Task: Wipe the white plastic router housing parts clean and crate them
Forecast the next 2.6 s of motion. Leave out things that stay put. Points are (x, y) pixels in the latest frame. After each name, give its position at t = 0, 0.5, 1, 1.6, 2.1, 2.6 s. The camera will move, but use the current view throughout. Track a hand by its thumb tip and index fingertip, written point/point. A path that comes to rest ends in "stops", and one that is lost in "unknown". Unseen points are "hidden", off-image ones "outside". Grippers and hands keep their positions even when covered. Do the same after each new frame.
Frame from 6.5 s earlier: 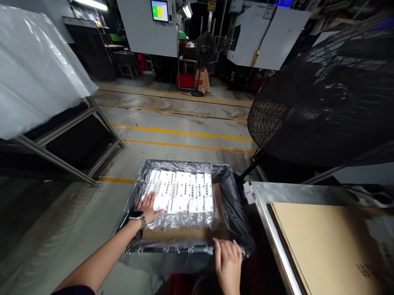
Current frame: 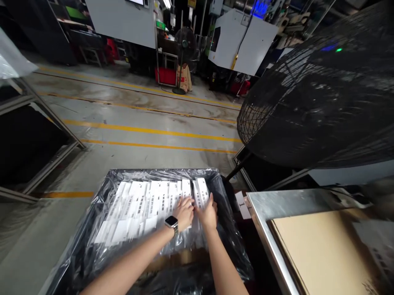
row of bagged white housings: (154, 211) (156, 212) (155, 212) (159, 215) (151, 219) (147, 220)
left hand: (196, 214)/(196, 208) (172, 209)/(170, 198) (183, 206)/(182, 196) (139, 197)/(129, 188) (108, 200)/(96, 194) unknown
right hand: (197, 207)/(211, 195) (198, 211)/(198, 208) (198, 210)/(198, 211) (193, 210)/(191, 211) (193, 210)/(191, 211) (189, 213)/(187, 211)

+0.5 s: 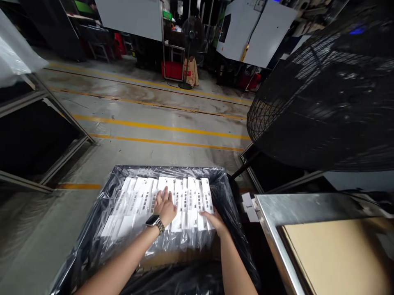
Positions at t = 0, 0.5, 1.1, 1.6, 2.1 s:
row of bagged white housings: (160, 208) (159, 209) (163, 211) (155, 215) (152, 216)
left hand: (176, 206)/(174, 195) (187, 204)/(186, 193) (144, 193)/(134, 184) (113, 196)/(103, 189) unknown
right hand: (202, 209)/(202, 207) (202, 209)/(202, 209) (197, 209)/(195, 209) (197, 208)/(195, 209) (193, 211)/(191, 209)

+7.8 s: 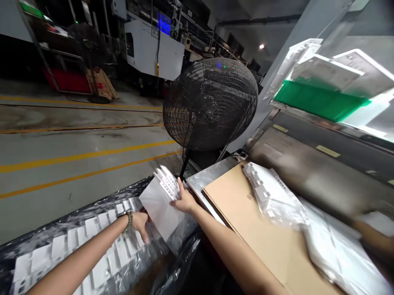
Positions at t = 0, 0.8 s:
small bunch of bagged white housings: (163, 202) (158, 196)
right hand: (170, 205)/(178, 179) (162, 220)/(171, 189)

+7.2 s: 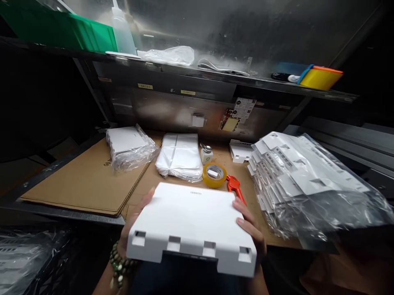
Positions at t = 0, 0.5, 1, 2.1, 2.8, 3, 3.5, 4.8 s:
white plastic router housing: (192, 225) (185, 209) (182, 216) (163, 201) (161, 196) (160, 187) (155, 182) (165, 185)
small white wiping cloth: (213, 173) hidden hidden (211, 172) (226, 161) (216, 149) (206, 148) (179, 196)
right hand: (238, 230)/(241, 218) (244, 234)/(237, 220) (242, 241)/(236, 225) (211, 172)/(215, 171) (225, 160)/(225, 159) (215, 149)/(215, 147) (210, 146)/(209, 147) (173, 198)/(166, 194)

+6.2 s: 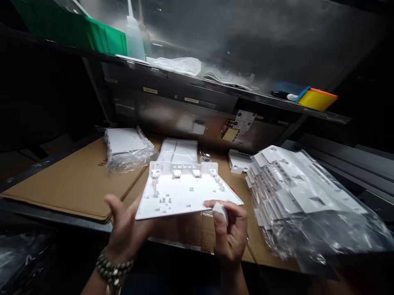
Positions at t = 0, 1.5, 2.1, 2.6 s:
white plastic router housing: (185, 193) (153, 202) (144, 226) (156, 232)
small white wiping cloth: (219, 211) (225, 212) (221, 199) (219, 197)
right hand: (217, 215)/(219, 205) (224, 212)/(224, 207) (220, 202)/(219, 197) (221, 200)/(219, 195)

